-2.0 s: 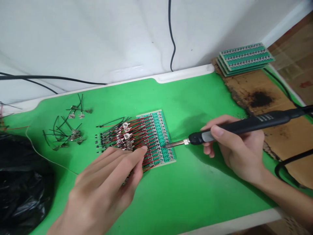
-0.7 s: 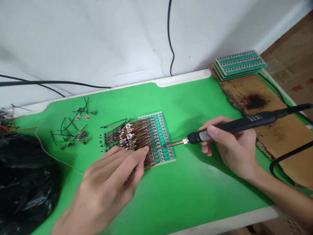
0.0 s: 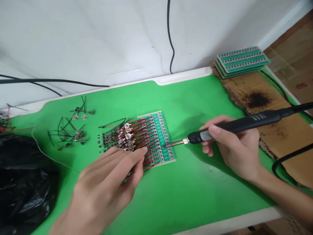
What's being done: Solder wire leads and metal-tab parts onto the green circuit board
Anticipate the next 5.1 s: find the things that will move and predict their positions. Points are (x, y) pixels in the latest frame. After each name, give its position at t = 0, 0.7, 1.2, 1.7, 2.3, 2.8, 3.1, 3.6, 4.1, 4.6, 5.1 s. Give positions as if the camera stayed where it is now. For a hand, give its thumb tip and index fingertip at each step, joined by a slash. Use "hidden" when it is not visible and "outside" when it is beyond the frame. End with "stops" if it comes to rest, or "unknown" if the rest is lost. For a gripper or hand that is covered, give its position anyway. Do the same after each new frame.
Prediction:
black soldering iron: (232, 127) (231, 126) (231, 127) (231, 127) (237, 128) (246, 126) (251, 129) (240, 129) (229, 125) (234, 117) (230, 121)
left hand: (138, 159)/(146, 156) (139, 160)/(147, 157) (140, 160)/(149, 156) (140, 160)/(149, 158) (141, 161)/(149, 156) (146, 165)/(148, 151) (153, 167)/(151, 140) (77, 149)/(83, 147) (79, 146)/(78, 151) (61, 157)/(70, 157) (72, 144)/(76, 142)
right hand: (204, 125)/(202, 131) (205, 125)/(203, 131) (204, 125)/(203, 131) (202, 126)/(203, 132) (212, 125)/(209, 132) (219, 122)/(216, 129) (226, 125)/(220, 131) (217, 127)/(211, 131) (211, 122)/(206, 128) (214, 113)/(208, 122) (215, 118)/(205, 127)

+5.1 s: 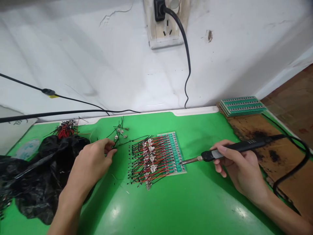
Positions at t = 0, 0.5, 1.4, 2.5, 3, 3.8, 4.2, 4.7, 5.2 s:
black soldering iron: (229, 149) (230, 147) (223, 152) (227, 151) (226, 151) stops
metal tab with black lead: (114, 144) (115, 145) hidden (170, 162) stops
left hand: (113, 148)/(114, 147) (111, 147)/(111, 150) (158, 161)/(160, 161) (163, 169)/(167, 168) (164, 170)/(167, 167) stops
right hand: (216, 145)/(212, 152) (216, 142)/(213, 149) (213, 149)/(207, 152) (209, 147)/(208, 153) (208, 147)/(208, 153) (208, 146)/(208, 153) stops

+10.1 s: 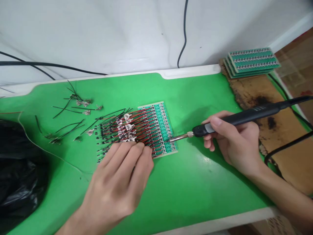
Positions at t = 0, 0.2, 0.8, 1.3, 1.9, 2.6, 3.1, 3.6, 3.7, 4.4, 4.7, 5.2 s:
black soldering iron: (229, 121) (228, 120) (229, 121) (230, 121) (232, 120) (228, 123) (235, 133) (227, 128) (224, 128) (221, 128) stops
thin silver solder wire: (44, 150) (44, 150) (44, 150) (44, 150) (44, 150) (37, 163) (64, 157) (72, 144) (68, 150) (91, 151) (90, 154) (89, 154)
left hand: (148, 156)/(151, 153) (147, 156)/(150, 153) (148, 156)/(151, 152) (148, 155)/(151, 153) (146, 154)/(151, 153) (68, 194)/(82, 190) (72, 177)/(92, 173) (117, 151)/(128, 152) (118, 152)/(128, 152) (133, 159)/(142, 158) stops
right hand: (206, 117)/(205, 127) (207, 117)/(205, 127) (207, 117)/(206, 128) (209, 117)/(206, 128) (212, 115)/(209, 125) (216, 118)/(210, 126) (221, 128)/(210, 136) (209, 127)/(202, 132) (209, 127)/(202, 133) (204, 127)/(199, 133) (204, 126)/(200, 133) (202, 125)/(199, 132)

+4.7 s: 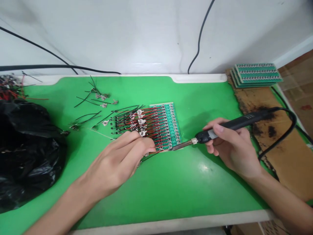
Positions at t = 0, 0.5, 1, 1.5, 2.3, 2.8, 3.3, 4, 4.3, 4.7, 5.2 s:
black soldering iron: (225, 128) (226, 127) (229, 127) (231, 128) (250, 132) (240, 132) (240, 131) (236, 130) (235, 130) stops
thin silver solder wire: (110, 138) (110, 138) (79, 147) (77, 159) stops
metal tab with black lead: (100, 123) (100, 123) (100, 123) (100, 123) (104, 122) (110, 114) (110, 113) (160, 144) (161, 143) stops
left hand: (144, 149)/(153, 150) (144, 149)/(154, 150) (110, 171)/(121, 171) (88, 186)/(96, 173) (99, 118)/(96, 122) (105, 116)/(102, 121) (100, 116)/(103, 114) (153, 144)/(161, 145) (152, 148)/(160, 147) (150, 150)/(160, 146) (150, 151)/(160, 146)
right hand: (210, 124)/(205, 131) (209, 123)/(205, 130) (214, 123)/(208, 131) (220, 123)/(213, 129) (232, 125)/(219, 132) (226, 126)/(215, 133) (226, 126)/(216, 132) (222, 126)/(212, 132) (221, 125)/(212, 132) (219, 123)/(211, 131) (219, 123)/(211, 130)

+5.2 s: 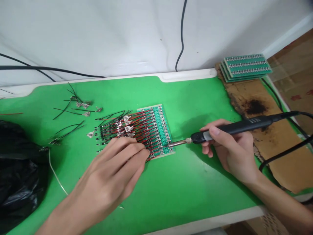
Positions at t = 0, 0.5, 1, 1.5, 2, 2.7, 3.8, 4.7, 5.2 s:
left hand: (141, 160)/(149, 155) (141, 160)/(149, 156) (141, 160)/(150, 155) (141, 160)/(149, 155) (142, 159)/(150, 155) (141, 160)/(149, 156) (143, 160)/(150, 156) (146, 158)/(150, 164) (84, 136)/(82, 134)

